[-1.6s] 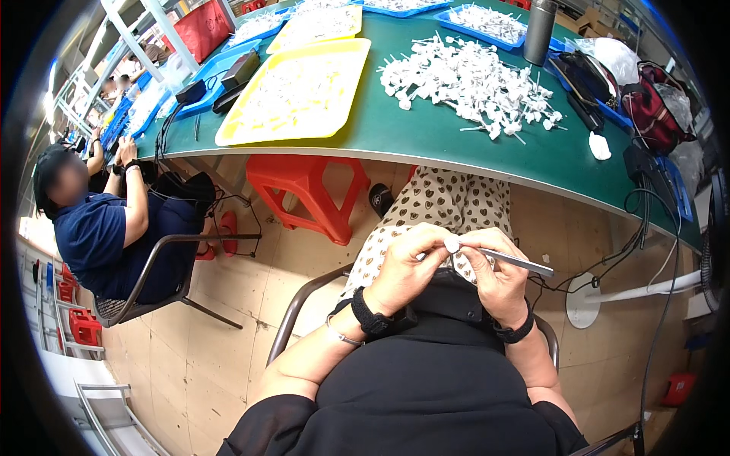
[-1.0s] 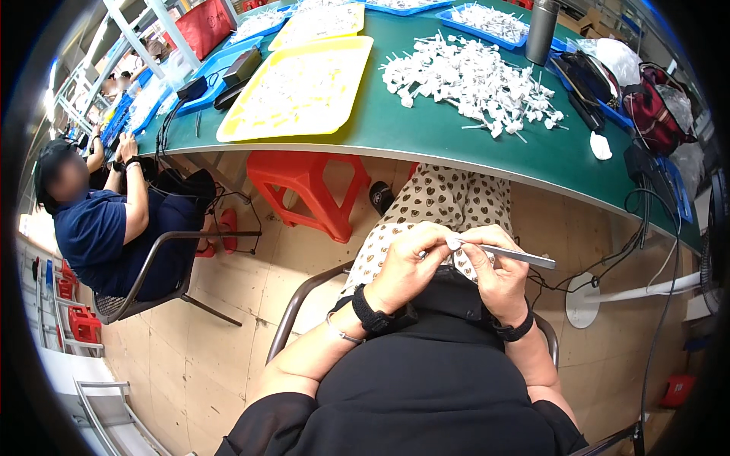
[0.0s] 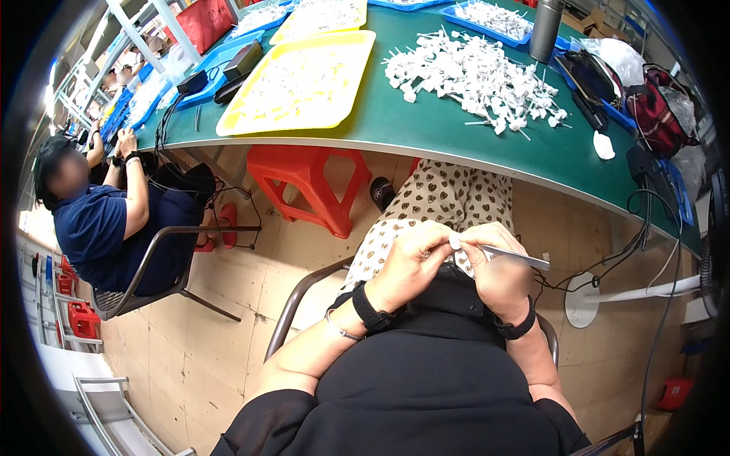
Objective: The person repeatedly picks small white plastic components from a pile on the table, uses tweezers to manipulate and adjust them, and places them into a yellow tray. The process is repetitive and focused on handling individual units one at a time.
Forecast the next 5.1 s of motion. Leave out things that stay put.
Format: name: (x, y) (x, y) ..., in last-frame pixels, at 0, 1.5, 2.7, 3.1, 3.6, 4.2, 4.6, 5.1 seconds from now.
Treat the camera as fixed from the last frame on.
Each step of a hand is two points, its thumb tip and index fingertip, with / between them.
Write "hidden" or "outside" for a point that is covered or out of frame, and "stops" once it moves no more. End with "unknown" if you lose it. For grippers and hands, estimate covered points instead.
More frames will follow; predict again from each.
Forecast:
metal tweezers: (506, 254) (512, 241) (509, 252) (507, 257) (502, 258) (509, 248) stops

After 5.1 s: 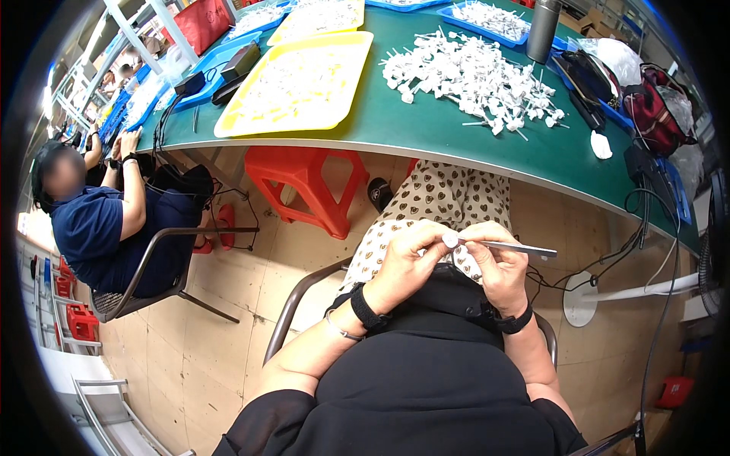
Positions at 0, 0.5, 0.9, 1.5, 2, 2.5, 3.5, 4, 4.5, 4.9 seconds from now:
metal tweezers: (508, 246) (507, 251) (508, 246) (508, 246) (507, 246) (507, 248) (504, 249) (512, 239) (507, 240) (509, 230)

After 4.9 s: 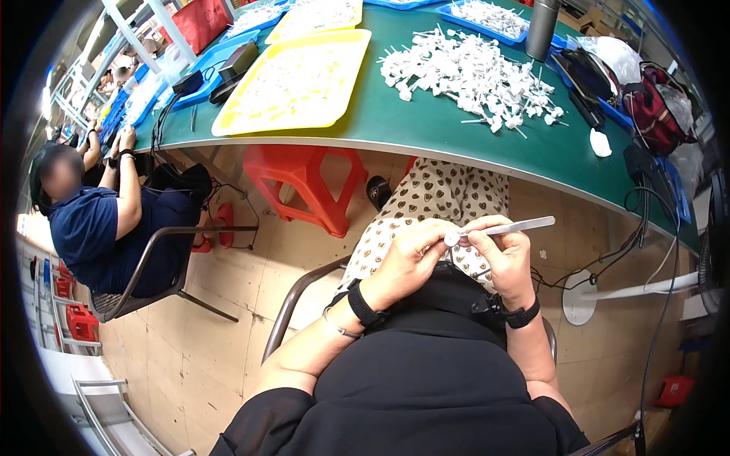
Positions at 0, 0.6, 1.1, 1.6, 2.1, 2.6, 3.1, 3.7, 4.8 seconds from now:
metal tweezers: (508, 228) (507, 235) (506, 233) (508, 234) (508, 234) (521, 225) (519, 222) (548, 198) (549, 224)
small white plastic component: (452, 237) (450, 234) (450, 237) (447, 236) (444, 233) (395, 162) hidden hidden hidden
left hand: (450, 242)/(457, 234) (450, 241)/(454, 234) (448, 244)/(455, 234) (442, 237)/(452, 223) (440, 235)/(449, 217) (394, 168)/(392, 144) (316, 91)/(301, 72) (435, 166)/(438, 156) (414, 99)/(410, 95)
right hand: (470, 236)/(467, 229) (468, 237)/(465, 228) (468, 236)/(465, 228) (474, 235)/(472, 223) (476, 233)/(474, 221) (492, 222)/(487, 214) (494, 217)/(490, 208) (545, 198)/(535, 186) (552, 228)/(532, 216)

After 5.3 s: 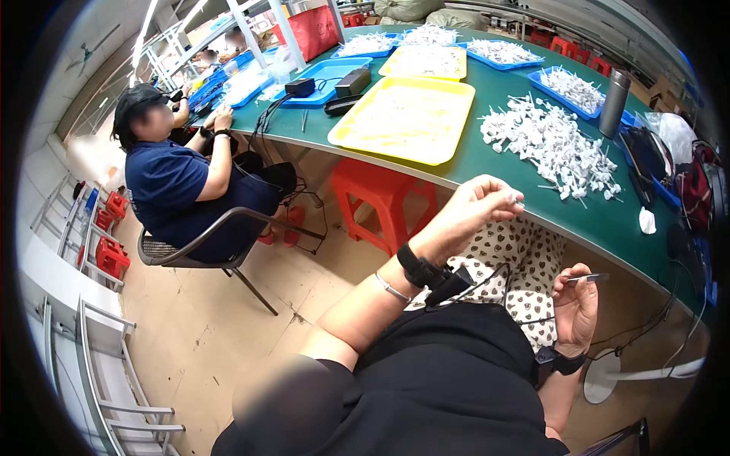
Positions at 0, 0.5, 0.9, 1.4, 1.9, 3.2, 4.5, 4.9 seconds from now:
metal tweezers: (585, 278) (577, 277) (576, 274) (566, 274) (563, 275) (560, 297) stops
small white plastic component: (517, 198) (518, 244) (524, 263) (523, 262) (521, 263) (518, 274) (517, 280) (517, 280)
left hand: (512, 193)/(515, 193) (520, 255)/(522, 256) (525, 267)/(527, 273) (525, 266)/(526, 273) (524, 269)/(527, 272) (516, 282)/(519, 275) stops
right hand: (585, 279)/(574, 269) (577, 278)/(568, 270) (575, 273)/(565, 265) (560, 273)/(552, 269) (557, 275)/(548, 268) (530, 283)/(534, 272) stops

